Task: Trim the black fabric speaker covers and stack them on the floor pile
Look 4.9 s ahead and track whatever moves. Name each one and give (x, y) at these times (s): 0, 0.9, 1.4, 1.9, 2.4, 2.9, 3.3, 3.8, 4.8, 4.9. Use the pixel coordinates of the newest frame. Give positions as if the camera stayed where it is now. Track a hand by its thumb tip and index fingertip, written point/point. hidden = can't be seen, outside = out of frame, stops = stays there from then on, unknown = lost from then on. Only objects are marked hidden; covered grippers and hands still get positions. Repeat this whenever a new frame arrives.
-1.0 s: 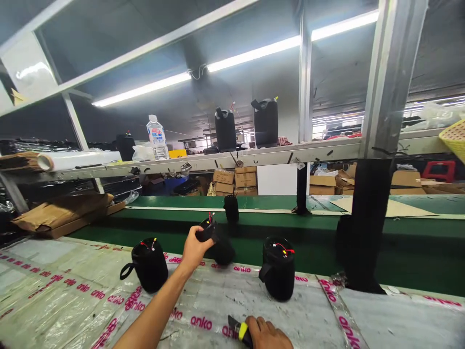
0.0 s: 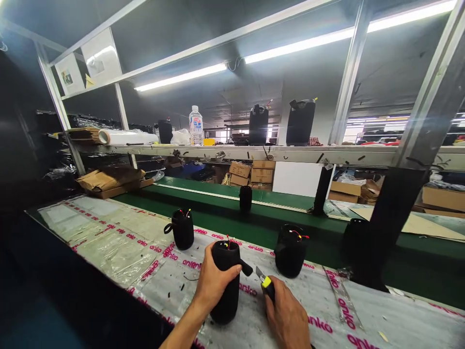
black fabric-covered speaker: (226, 282) (237, 287) (239, 285) (241, 285) (246, 286) (239, 302) stops
yellow and black utility knife: (267, 284) (259, 273) (260, 275) (262, 275) (282, 281) (273, 300) (268, 297) (267, 297) (264, 284) (267, 288)
left hand: (238, 266)/(220, 244) (251, 278)/(239, 249) (252, 279)/(240, 250) (254, 276)/(239, 247) (259, 283)/(246, 250) (255, 293)/(243, 279) (256, 292)/(243, 278) (257, 293)/(242, 277) (259, 289)/(242, 275) (261, 289)/(243, 275)
right hand: (274, 293)/(269, 280) (269, 279)/(259, 273) (278, 282)/(265, 279) (281, 285)/(269, 280) (278, 284)/(279, 278) (272, 304)/(274, 308) (269, 303)/(270, 307) (266, 302)/(269, 307) (269, 295)/(269, 292) (269, 294)/(270, 291)

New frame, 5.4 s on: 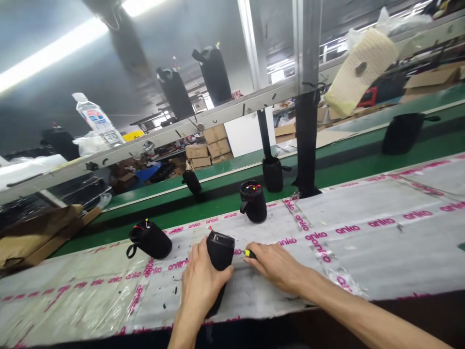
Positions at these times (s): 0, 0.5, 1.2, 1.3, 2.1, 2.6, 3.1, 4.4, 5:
black fabric-covered speaker: (218, 267) (219, 259) (225, 263) (226, 263) (225, 270) (226, 271) (226, 271) (212, 275) (209, 277)
yellow and black utility knife: (248, 253) (242, 250) (245, 251) (245, 252) (246, 249) (248, 250) (245, 247) (232, 253) (223, 261)
left hand: (226, 264)/(212, 240) (222, 258)/(209, 236) (228, 276)/(216, 241) (229, 276)/(217, 241) (236, 254)/(224, 236) (237, 254)/(226, 238) (236, 251)/(227, 238) (217, 254)/(207, 235) (212, 258)/(194, 240)
right hand: (248, 259)/(250, 256) (240, 254)/(239, 245) (246, 256)/(248, 257) (246, 256)/(249, 258) (248, 255)/(249, 253) (250, 257)/(251, 256) (247, 252)/(249, 251) (234, 257)/(234, 252) (224, 265)/(227, 265)

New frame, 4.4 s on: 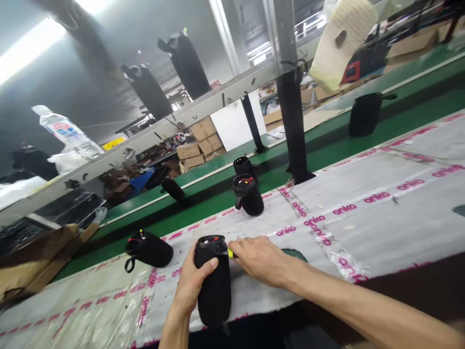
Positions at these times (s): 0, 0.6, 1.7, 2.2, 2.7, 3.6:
black fabric-covered speaker: (214, 280) (212, 282) (212, 287) (210, 286) (211, 298) (215, 303)
yellow and black utility knife: (231, 253) (222, 264) (221, 267) (221, 267) (222, 267) (230, 263)
left hand: (215, 258)/(204, 239) (211, 263)/(191, 246) (201, 265)/(189, 256) (204, 269)/(183, 256) (207, 271)/(189, 252) (216, 270)/(213, 261)
right hand: (234, 257)/(234, 252) (224, 268)/(227, 267) (221, 269)/(221, 267) (222, 274)/(224, 273) (236, 263)/(229, 264) (232, 269)/(234, 265)

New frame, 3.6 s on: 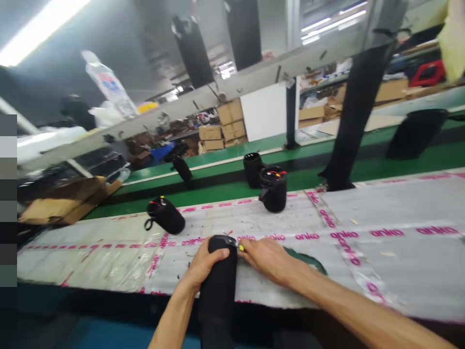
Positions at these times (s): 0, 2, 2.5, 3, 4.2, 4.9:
black fabric-covered speaker: (219, 278) (167, 218) stops
black fabric-covered speaker: (182, 169) (177, 170) (186, 179) (202, 194) (211, 251) (208, 254)
yellow and black utility knife: (242, 248) hidden hidden hidden (225, 232) (220, 241)
left hand: (228, 251)/(224, 241) (172, 153)/(168, 152) unknown

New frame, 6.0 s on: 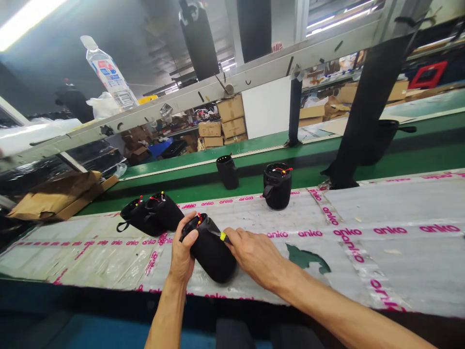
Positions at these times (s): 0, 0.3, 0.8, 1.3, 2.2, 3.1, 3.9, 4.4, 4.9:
black fabric-covered speaker: (210, 249) (211, 248) (213, 246) (213, 243) (225, 258) (224, 262) (228, 254) (230, 252) (230, 250)
yellow and black utility knife: (224, 237) (224, 236) (226, 233) (223, 229) (245, 235) (258, 238) (245, 245) (246, 244) (243, 241)
left hand: (197, 229)/(194, 213) (199, 229)/(195, 213) (206, 225)/(200, 211) (206, 222)/(200, 212) (199, 222)/(207, 212) (234, 256)/(228, 231) (235, 256)/(226, 226) (236, 255)/(225, 226) (239, 253)/(224, 225)
right hand: (229, 243)/(228, 239) (229, 242)/(229, 239) (231, 240)/(234, 237) (237, 236)/(232, 234) (236, 242)/(238, 235) (258, 244)/(256, 243) (247, 250)/(249, 250) (250, 250)/(250, 248) (252, 250)/(248, 242)

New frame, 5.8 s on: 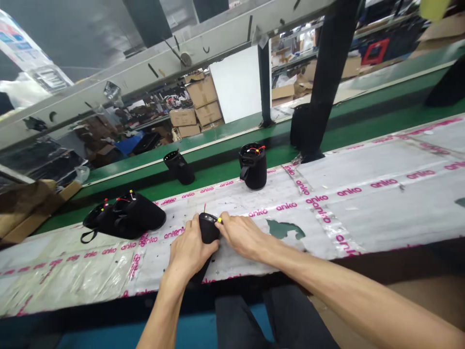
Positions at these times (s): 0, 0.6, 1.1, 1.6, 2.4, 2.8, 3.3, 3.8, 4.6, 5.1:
black fabric-covered speaker: (206, 243) (206, 243) (206, 241) (198, 245) (197, 245) (197, 245) (194, 245) (186, 247) stops
yellow and black utility knife: (219, 221) (222, 224) (219, 224) (208, 218) (221, 222) (216, 222) (211, 220) (219, 202) (210, 225) (210, 227)
left hand: (214, 236)/(200, 212) (214, 238)/(202, 215) (215, 236)/(202, 215) (211, 236)/(201, 218) (209, 234)/(198, 215) (208, 236)/(193, 213) (208, 235)/(200, 217) (198, 231)/(191, 215) (196, 231)/(192, 222) (204, 235)/(192, 220)
right hand: (219, 224)/(224, 223) (221, 229)/(227, 227) (226, 228)/(226, 228) (216, 223)/(212, 221) (222, 228)/(227, 226) (216, 228)/(221, 226) (215, 225)/(216, 225) (213, 208)/(217, 210) (209, 229)/(213, 228) (211, 230)/(215, 228)

